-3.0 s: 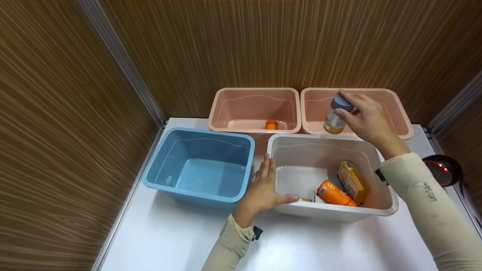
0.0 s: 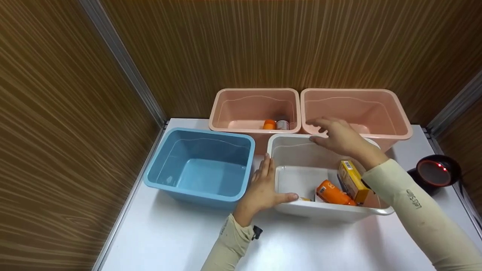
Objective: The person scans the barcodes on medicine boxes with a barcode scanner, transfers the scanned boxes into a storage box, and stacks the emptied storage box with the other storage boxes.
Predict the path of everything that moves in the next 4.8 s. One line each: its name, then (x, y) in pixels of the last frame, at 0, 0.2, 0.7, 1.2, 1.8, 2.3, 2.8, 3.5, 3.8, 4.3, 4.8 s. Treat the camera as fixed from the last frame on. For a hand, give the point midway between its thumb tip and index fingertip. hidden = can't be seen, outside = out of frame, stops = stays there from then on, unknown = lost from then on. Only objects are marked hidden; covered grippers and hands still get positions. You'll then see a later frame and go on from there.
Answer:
orange plastic bottle: (336, 195) (336, 195) (336, 195) (336, 195) (336, 195) (336, 195) (328, 194) (326, 194) (324, 188) (323, 178) (325, 169)
right hand: (311, 130) (311, 143) (314, 164) (315, 174) (311, 187) (310, 188) (306, 181) (313, 188) (308, 181) (310, 167) (314, 156)

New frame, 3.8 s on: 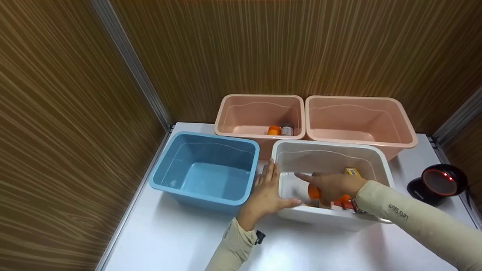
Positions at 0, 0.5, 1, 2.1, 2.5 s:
orange plastic bottle: (328, 194) (327, 184) (329, 175) (342, 141) (373, 117)
right hand: (312, 188) (314, 173) (318, 163) (348, 132) (384, 113)

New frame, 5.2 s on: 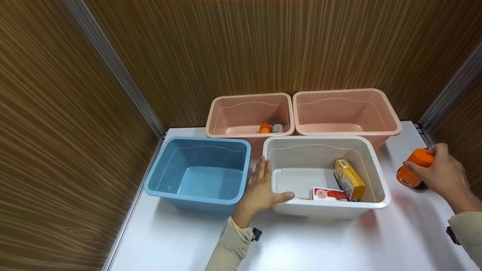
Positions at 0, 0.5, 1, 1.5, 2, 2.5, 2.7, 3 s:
orange plastic bottle: (415, 168) (412, 160) (409, 157) (414, 157) (417, 166) (416, 167) (416, 168) (417, 163)
right hand: (420, 156) (414, 147) (411, 153) (415, 145) (416, 156) (415, 158) (416, 159) (416, 153)

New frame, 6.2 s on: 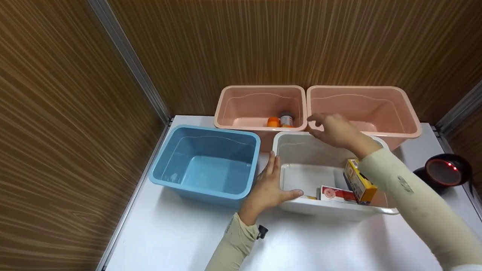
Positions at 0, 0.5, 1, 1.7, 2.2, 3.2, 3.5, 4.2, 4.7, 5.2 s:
gray-capped bottle with white and yellow label: (310, 197) (310, 197) (309, 196) (308, 195) (301, 189) (310, 153) (321, 137) (367, 114) (382, 127) (376, 138)
right hand: (312, 126) (312, 160) (303, 188) (312, 196) (308, 191) (321, 157) (331, 144) (370, 122) (377, 123) (380, 125)

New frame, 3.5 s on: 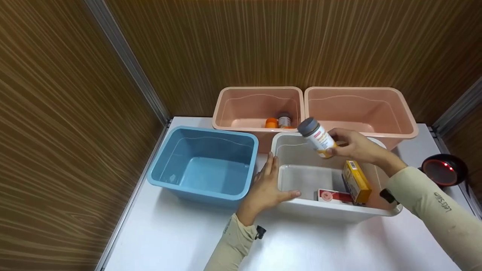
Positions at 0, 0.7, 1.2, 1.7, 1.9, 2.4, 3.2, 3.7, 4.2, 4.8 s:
gray-capped bottle with white and yellow label: (318, 138) (363, 115) (378, 127) (372, 138) (374, 140) (404, 143) (444, 162) (452, 175) (448, 175) (453, 176)
right hand: (329, 145) (367, 123) (373, 123) (376, 125) (379, 126) (405, 131) (454, 143) (468, 158) (462, 160) (460, 157)

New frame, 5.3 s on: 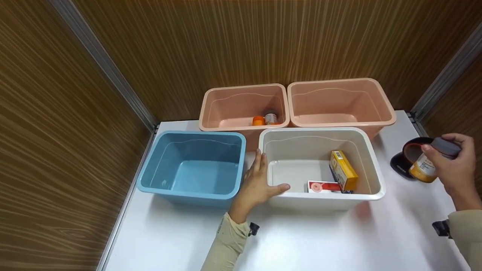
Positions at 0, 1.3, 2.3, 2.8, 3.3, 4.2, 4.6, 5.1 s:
gray-capped bottle with white and yellow label: (433, 160) (427, 156) (427, 162) (420, 155) (425, 151) (424, 157) (426, 157) (426, 150)

